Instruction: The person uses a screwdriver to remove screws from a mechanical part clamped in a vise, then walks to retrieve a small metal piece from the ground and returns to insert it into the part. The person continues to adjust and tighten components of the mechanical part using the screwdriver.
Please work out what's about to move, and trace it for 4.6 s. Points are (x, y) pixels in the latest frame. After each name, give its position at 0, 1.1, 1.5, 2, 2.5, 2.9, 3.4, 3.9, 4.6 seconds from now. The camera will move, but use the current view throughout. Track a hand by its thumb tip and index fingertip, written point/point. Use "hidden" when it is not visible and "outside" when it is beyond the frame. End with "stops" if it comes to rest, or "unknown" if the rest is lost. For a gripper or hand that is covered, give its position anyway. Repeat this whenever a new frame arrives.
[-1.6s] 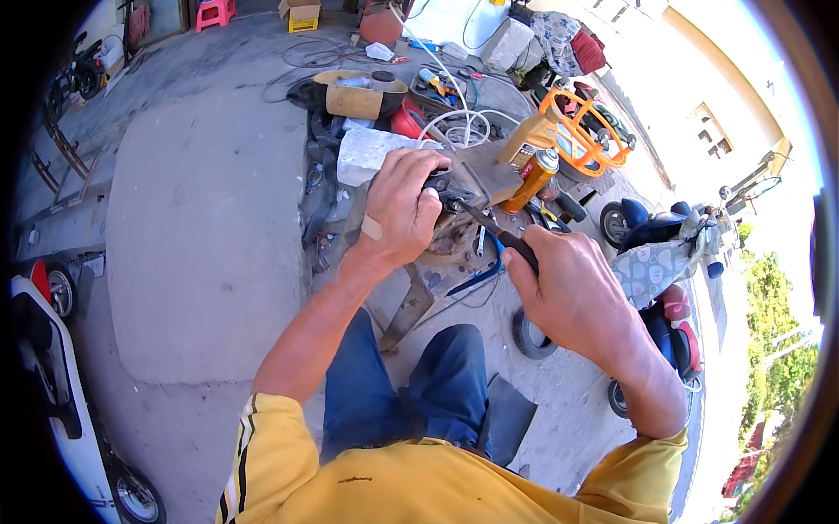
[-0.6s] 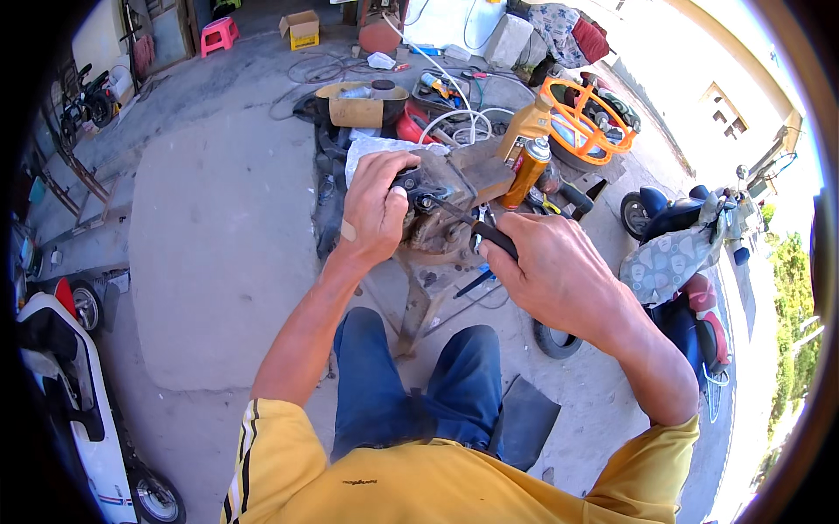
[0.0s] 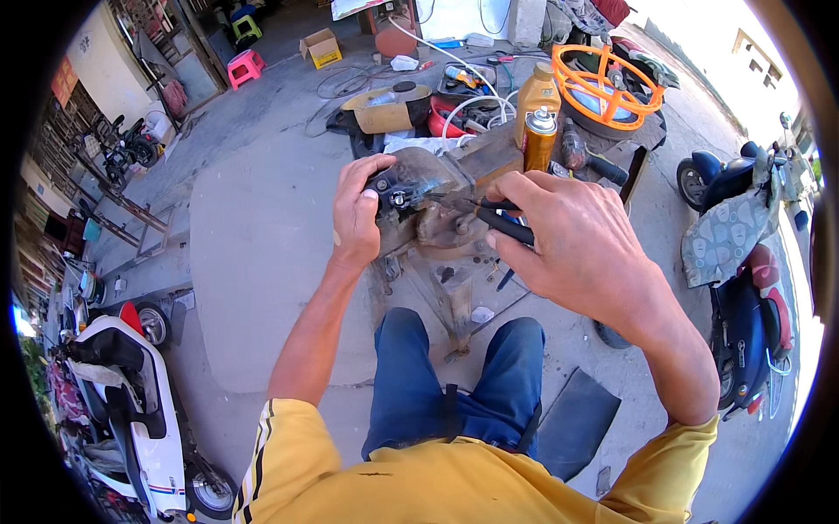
black-handled pliers: (482, 212) (438, 214) (442, 208) (442, 219) (433, 233) (437, 227) (448, 217) (429, 214) (443, 216)
left hand: (371, 194)/(388, 164) (369, 200)/(386, 168) (378, 194)/(393, 165) (380, 193)/(396, 163) (383, 192)/(401, 162) (386, 186)/(400, 160) (383, 188)/(396, 162) stops
right hand: (505, 231)/(517, 206) (468, 227)/(478, 219) (461, 226)/(467, 209) (463, 239)/(467, 216) (447, 255)/(463, 238) (453, 252)/(466, 224) (462, 242)/(477, 223) (437, 231)/(463, 228) (451, 231)/(476, 225)

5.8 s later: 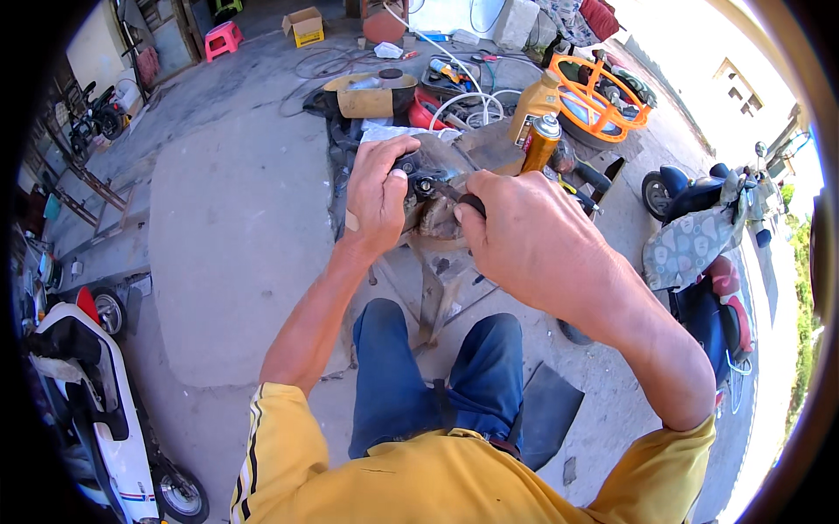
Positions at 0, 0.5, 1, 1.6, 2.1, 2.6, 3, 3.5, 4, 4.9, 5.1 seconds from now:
black-handled pliers: (463, 199) (478, 208) (512, 234) (485, 308) (507, 289) (501, 238) (501, 203) (479, 206) (472, 199) (514, 208) (503, 260)
left hand: (394, 174)/(412, 146) (387, 172)/(403, 144) (409, 185)/(398, 141) (375, 182)/(385, 142) (381, 187)/(389, 142) (384, 189)/(392, 145) (390, 191)/(399, 147) (399, 192)/(404, 150) (408, 195)/(413, 153) (401, 190)/(409, 149) (395, 190)/(399, 152)
right hand: (472, 217)/(486, 217) (489, 224)/(501, 220) (521, 258)/(517, 232) (495, 325)/(487, 306) (508, 309)/(509, 275) (505, 259)/(508, 219) (517, 240)/(505, 198) (520, 237)/(494, 199) (523, 234)/(493, 197) (538, 249)/(538, 203) (513, 285)/(513, 275)

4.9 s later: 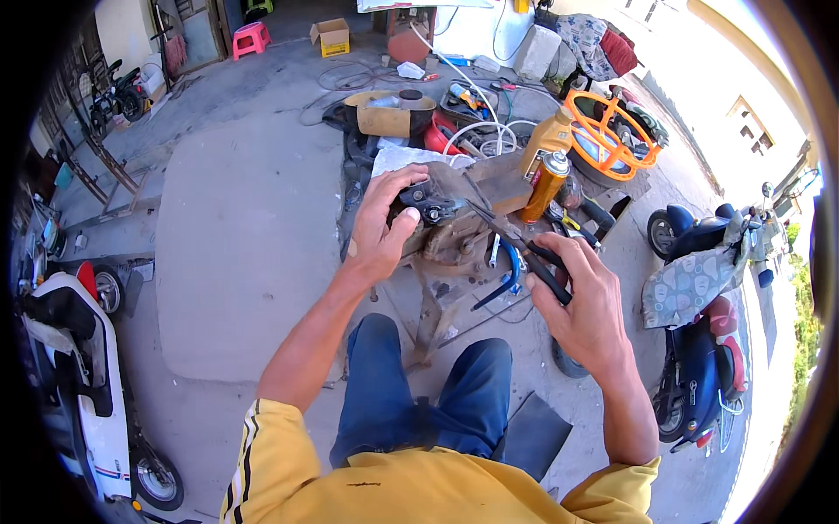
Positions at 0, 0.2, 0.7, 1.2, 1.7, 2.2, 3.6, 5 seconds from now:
black-handled pliers: (518, 245) (502, 292) (479, 337) (466, 363) (465, 365) (471, 370) (488, 278) (490, 233)
left hand: (413, 216)/(425, 177) (408, 216)/(415, 179) (405, 217)/(400, 180) (404, 221)/(390, 184) (409, 219)/(390, 185) (399, 218)/(391, 183) (428, 222)/(421, 182) (411, 223)/(410, 176)
right hand: (537, 286)/(541, 242) (509, 317)/(511, 308) (483, 358)/(471, 358) (470, 380)/(463, 384) (469, 383)/(465, 387) (473, 381)/(467, 388) (509, 297)/(499, 302) (511, 287)/(506, 241)

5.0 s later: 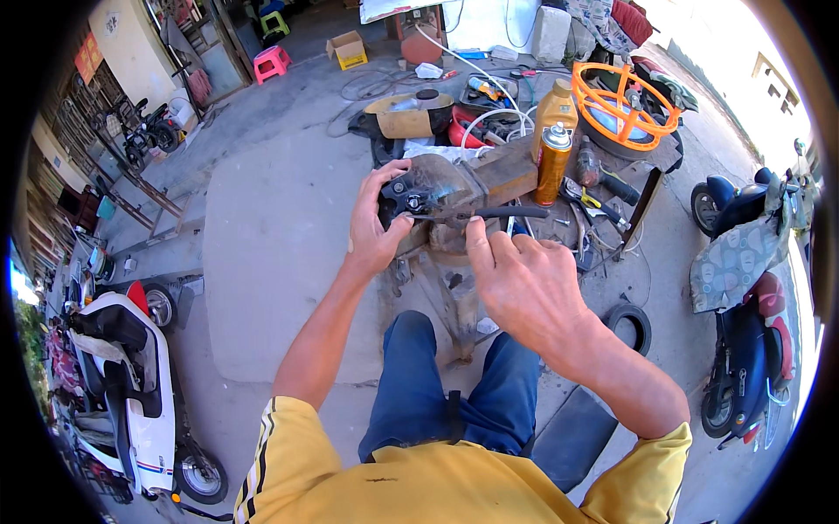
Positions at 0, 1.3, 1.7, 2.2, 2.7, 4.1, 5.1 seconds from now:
black-handled pliers: (472, 215) (475, 232) (473, 231) (463, 221) (454, 221) (436, 223) (479, 227)
left hand: (407, 216)/(402, 172) (476, 242)/(494, 221) (470, 237)/(497, 221) (451, 232)/(483, 214) (436, 233)/(472, 217) (407, 248)/(415, 235) (476, 257)/(473, 241)
right hand: (503, 269)/(488, 221) (535, 274)/(505, 233) (543, 256)/(499, 212) (515, 244)/(501, 216) (501, 252)/(493, 226) (481, 255)/(486, 240) (499, 232)/(501, 235)

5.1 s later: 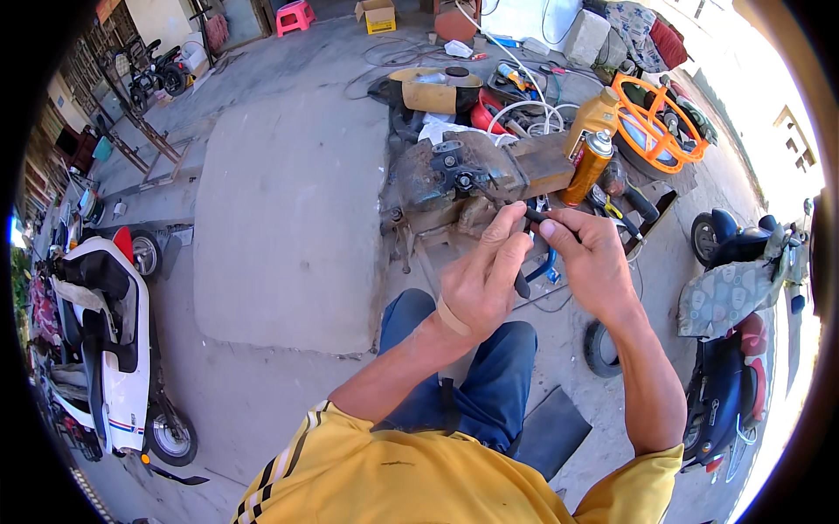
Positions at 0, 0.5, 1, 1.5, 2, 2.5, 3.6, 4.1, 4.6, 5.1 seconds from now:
black-handled pliers: (527, 215) (528, 212) (550, 240) (544, 273) (529, 213) hidden hidden hidden hidden hidden
left hand: (520, 244)/(524, 229) (523, 242)/(523, 225) (528, 277)/(541, 262) (510, 316)/(536, 283) (444, 204)/(428, 173) (445, 183)/(432, 143) (442, 192)/(445, 146) (440, 195)/(444, 149) (444, 200)/(448, 154) (460, 188)/(449, 146)
right hand: (546, 223)/(543, 226) (556, 233)/(545, 198) (570, 255)/(568, 243) (539, 284)/(535, 276) (510, 240)/(529, 217) (499, 216)/(514, 184) (483, 185)/(478, 165) (479, 186)/(477, 165) (487, 193)/(482, 170) (490, 192)/(482, 162)

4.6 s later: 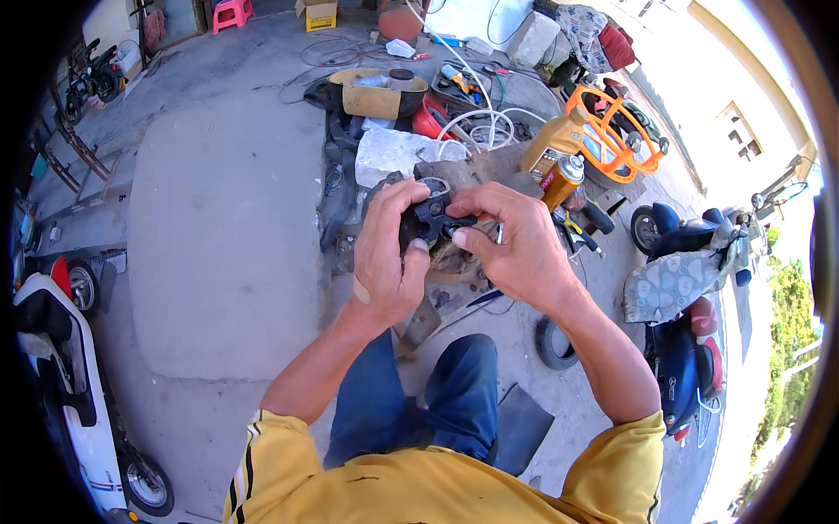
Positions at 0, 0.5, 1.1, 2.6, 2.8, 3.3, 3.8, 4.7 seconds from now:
small metal piece: hidden hidden hidden (536, 280) (486, 330) (463, 340) hidden hidden
left hand: (412, 242)/(419, 190) (430, 226)/(417, 178) (410, 207)/(397, 171) (394, 209)/(370, 168) (396, 214)/(375, 172) (409, 218)/(384, 169) (424, 259)/(400, 197) (450, 277)/(422, 223)
right hand: (463, 234)/(456, 207) (464, 231)/(454, 196) (435, 235)/(440, 198) (530, 283)/(534, 275) (484, 332)/(486, 325) (459, 344)/(462, 335) (454, 244)/(465, 200) (445, 264)/(446, 230)

